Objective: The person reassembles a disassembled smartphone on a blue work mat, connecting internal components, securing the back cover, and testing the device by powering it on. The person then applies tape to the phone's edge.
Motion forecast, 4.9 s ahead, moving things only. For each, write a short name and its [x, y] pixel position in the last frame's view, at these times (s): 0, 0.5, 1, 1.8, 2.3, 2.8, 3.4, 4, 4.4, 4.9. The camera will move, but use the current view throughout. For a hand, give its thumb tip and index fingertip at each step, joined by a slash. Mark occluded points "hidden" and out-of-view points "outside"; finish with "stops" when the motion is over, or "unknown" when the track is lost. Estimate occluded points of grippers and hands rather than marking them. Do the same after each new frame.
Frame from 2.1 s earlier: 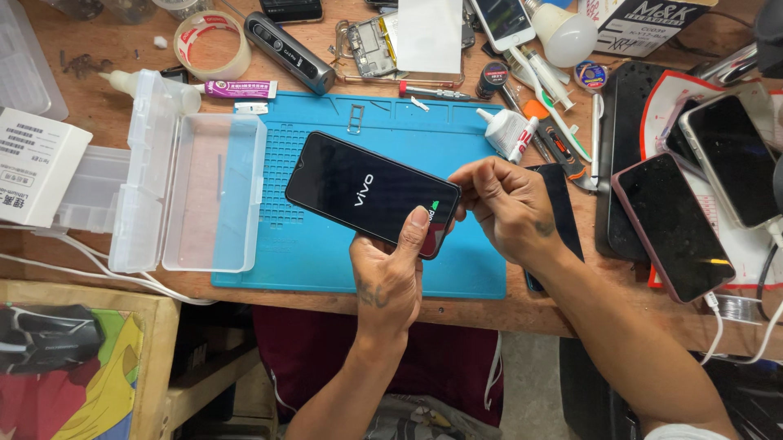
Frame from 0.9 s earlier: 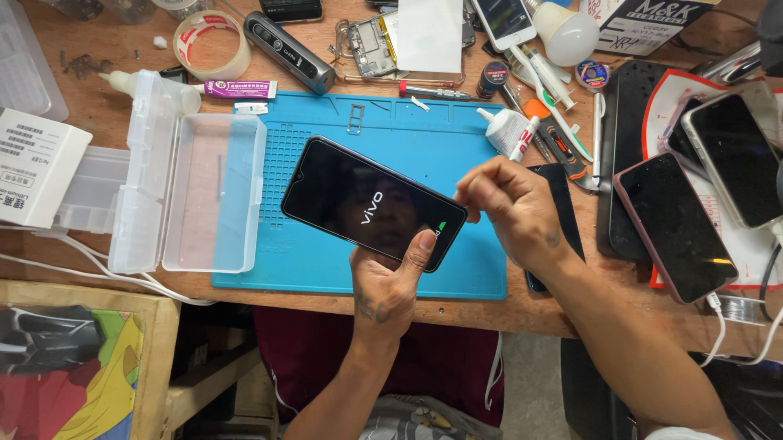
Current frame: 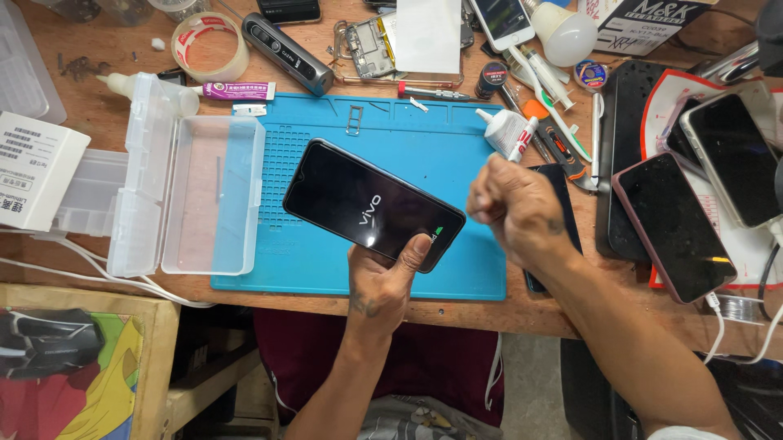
black vivo smartphone: [374, 205] [356, 184] [354, 188] [368, 199] [363, 196] [397, 196] [402, 188] [392, 206] [401, 191] [417, 193]
left hand: [427, 234]/[426, 245] [407, 217]/[409, 213] [401, 224]/[403, 214] [424, 245]/[422, 239] [414, 240]/[414, 234] [435, 244]/[425, 255] [437, 245]/[428, 220] [200, 422]/[185, 380] outside unknown
right hand: [506, 161]/[504, 202] [450, 228]/[435, 180] [468, 217]/[466, 204] [464, 213]/[467, 225] [466, 215]/[448, 209] [404, 252]/[423, 172] [401, 232]/[419, 166] [399, 253]/[410, 172] [411, 239]/[427, 160] [427, 244]/[437, 160]

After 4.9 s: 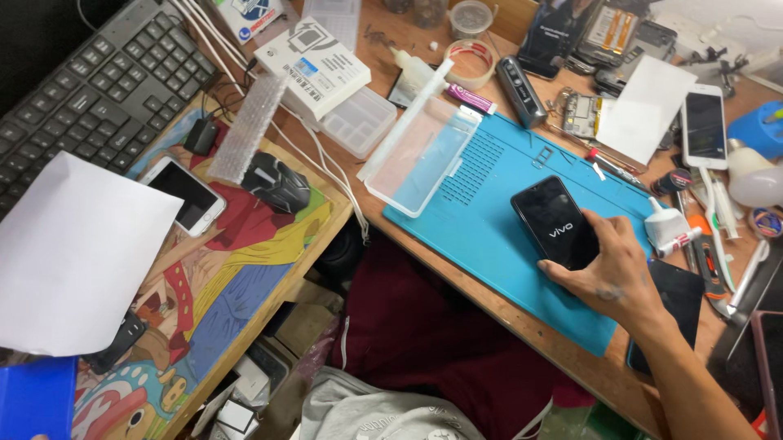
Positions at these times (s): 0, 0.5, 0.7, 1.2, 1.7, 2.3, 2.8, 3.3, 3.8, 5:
black vivo smartphone: [558, 229] [576, 221] [584, 219] [613, 216] [639, 207] [664, 211] [650, 217] [657, 214] [660, 208] [657, 205]
blue tape dispenser: [58, 407] [134, 384] [167, 373] [509, 207] [553, 204] [584, 210] stops
small SIM card tray: [542, 156] [542, 156] [542, 156] [542, 156] [542, 156] [545, 156] [547, 156] [646, 160] [638, 161] hidden
right hand: [545, 271]/[588, 213] [557, 263]/[599, 208] [565, 259]/[608, 205] [587, 252]/[645, 198] [606, 243]/[672, 190] [629, 247]/[698, 192] [648, 249]/[646, 216] [641, 240]/[660, 208] [624, 234]/[680, 196] [615, 246]/[679, 192]

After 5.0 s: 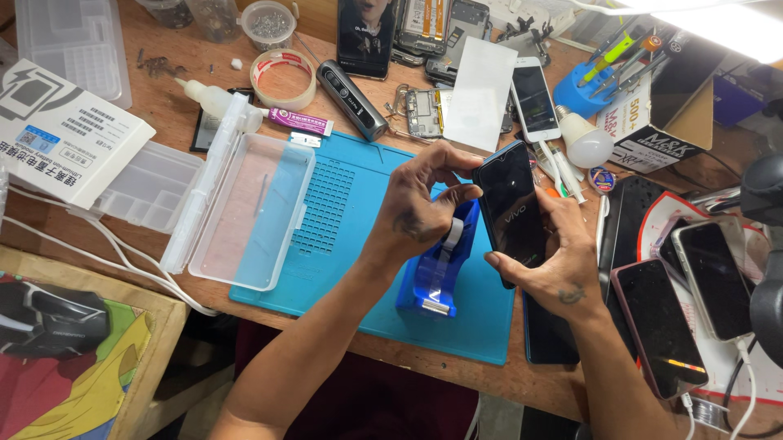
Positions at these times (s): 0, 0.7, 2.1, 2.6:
black vivo smartphone: [513, 211] [512, 227] [349, 231] [406, 300]
blue tape dispenser: [440, 259] [440, 259] [458, 263] [470, 240]
left hand: [466, 193]/[479, 170] [524, 269]/[514, 245] [384, 251]/[384, 224] [430, 324]/[440, 295]
right hand: [486, 261]/[528, 187] [492, 271]/[547, 190] [450, 318]/[494, 263] [513, 279]/[497, 274]

